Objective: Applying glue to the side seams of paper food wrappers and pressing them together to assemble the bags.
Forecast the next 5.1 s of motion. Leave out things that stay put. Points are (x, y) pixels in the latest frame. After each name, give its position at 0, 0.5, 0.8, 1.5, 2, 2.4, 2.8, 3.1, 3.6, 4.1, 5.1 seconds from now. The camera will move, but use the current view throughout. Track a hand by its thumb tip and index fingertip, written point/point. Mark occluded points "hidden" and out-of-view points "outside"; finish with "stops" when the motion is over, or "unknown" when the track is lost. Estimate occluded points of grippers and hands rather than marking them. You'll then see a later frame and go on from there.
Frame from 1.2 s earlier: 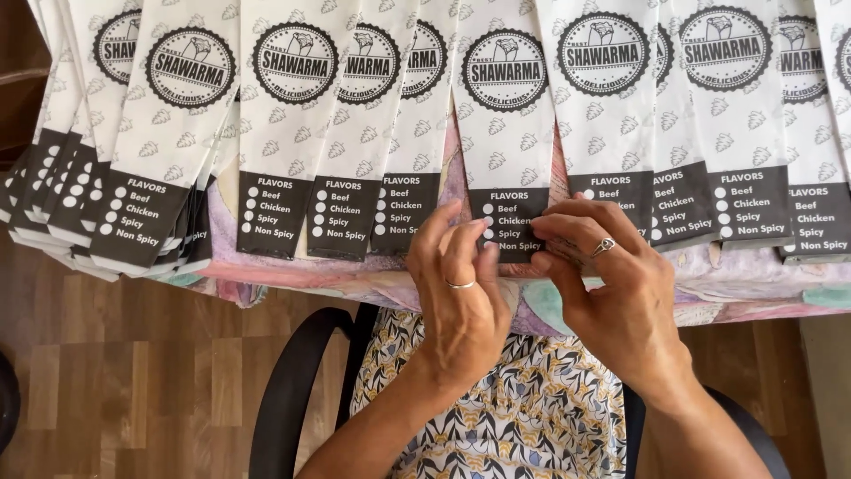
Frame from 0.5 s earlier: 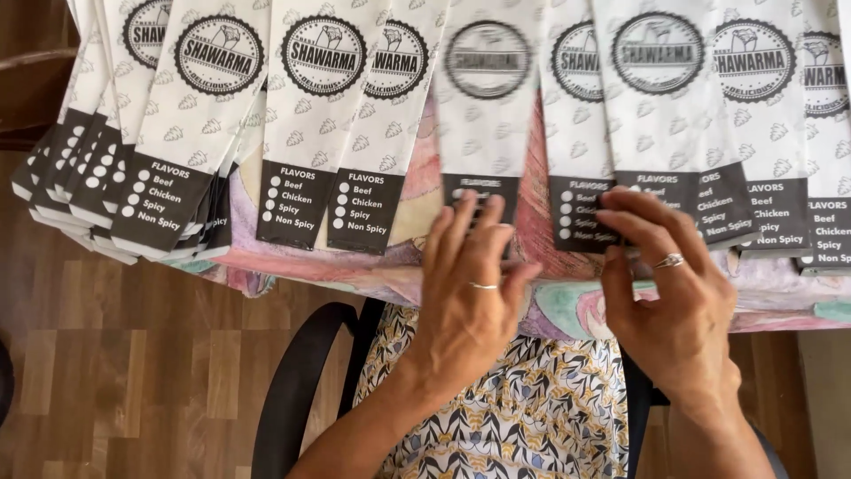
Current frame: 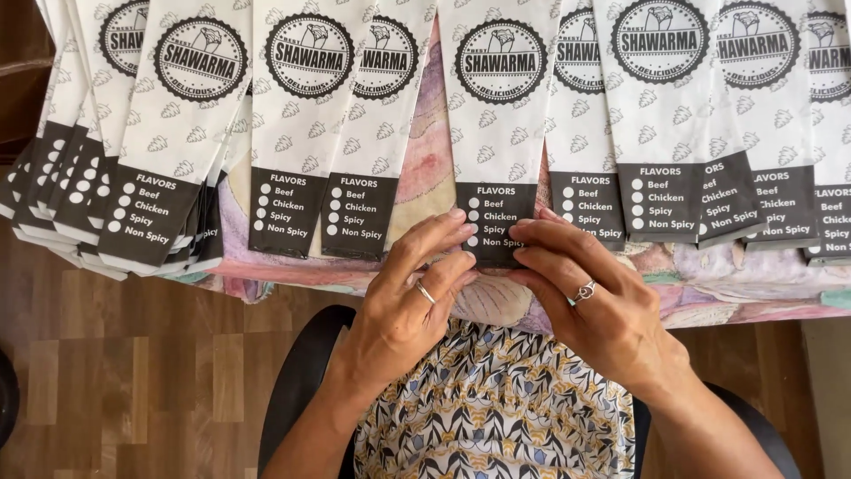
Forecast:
white and black shawarma paper wrapper: (499, 122) (498, 120) (498, 121) (491, 126) (489, 121) (503, 119) (590, 112) (580, 110) stops
white and black shawarma paper wrapper: (375, 118) (375, 118) (375, 118) (375, 118) (375, 118) (376, 117) (488, 121) (488, 118) (477, 124) (482, 124) (473, 121)
left hand: (474, 273)/(472, 256) (478, 273)/(473, 254) (474, 254)/(468, 253) (486, 240)/(453, 215) (460, 239)/(447, 220) (413, 220)/(401, 179) (556, 280)/(514, 192) (449, 271)/(452, 237) (459, 267)/(457, 255) (459, 252)/(451, 254) (443, 238)/(425, 223)
right hand: (518, 273)/(515, 253) (531, 264)/(526, 255) (529, 251)/(522, 252) (513, 245)/(515, 233) (500, 245)/(513, 230) (522, 246)/(508, 225) (611, 229)/(594, 217) (485, 282)/(488, 259) (508, 272)/(498, 260) (510, 250)/(507, 250) (498, 247)/(497, 235)

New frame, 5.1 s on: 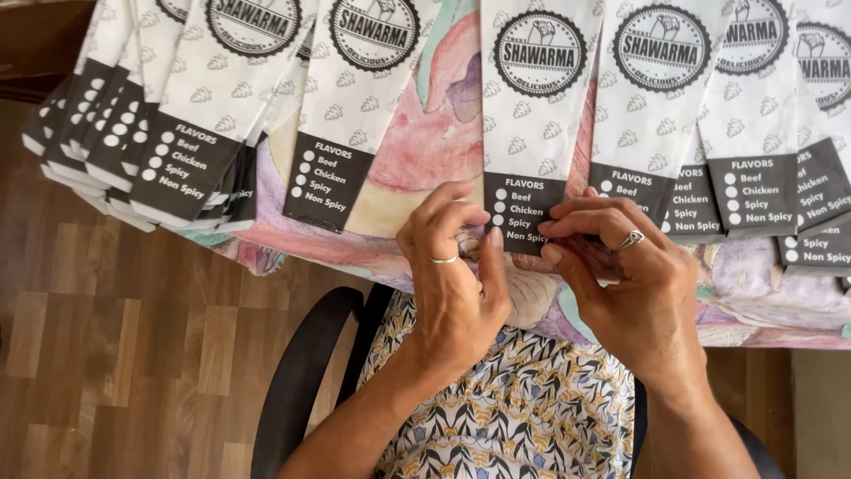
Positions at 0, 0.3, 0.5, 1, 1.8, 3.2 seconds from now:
white and black shawarma paper wrapper: (532, 113) (535, 113) (534, 116) (641, 120) stops
white and black shawarma paper wrapper: (351, 88) (351, 88) (351, 88) (515, 107) (514, 110) (531, 112)
left hand: (488, 228)/(479, 210) (488, 228)/(481, 206) (444, 223)/(452, 193) (608, 279)/(557, 184) (481, 261)/(480, 245) (503, 244)/(467, 208)
right hand: (548, 243)/(551, 231) (530, 248)/(550, 233) (546, 250)/(554, 233) (647, 257)/(661, 228) (531, 261)/(530, 254) (555, 254)/(544, 234)

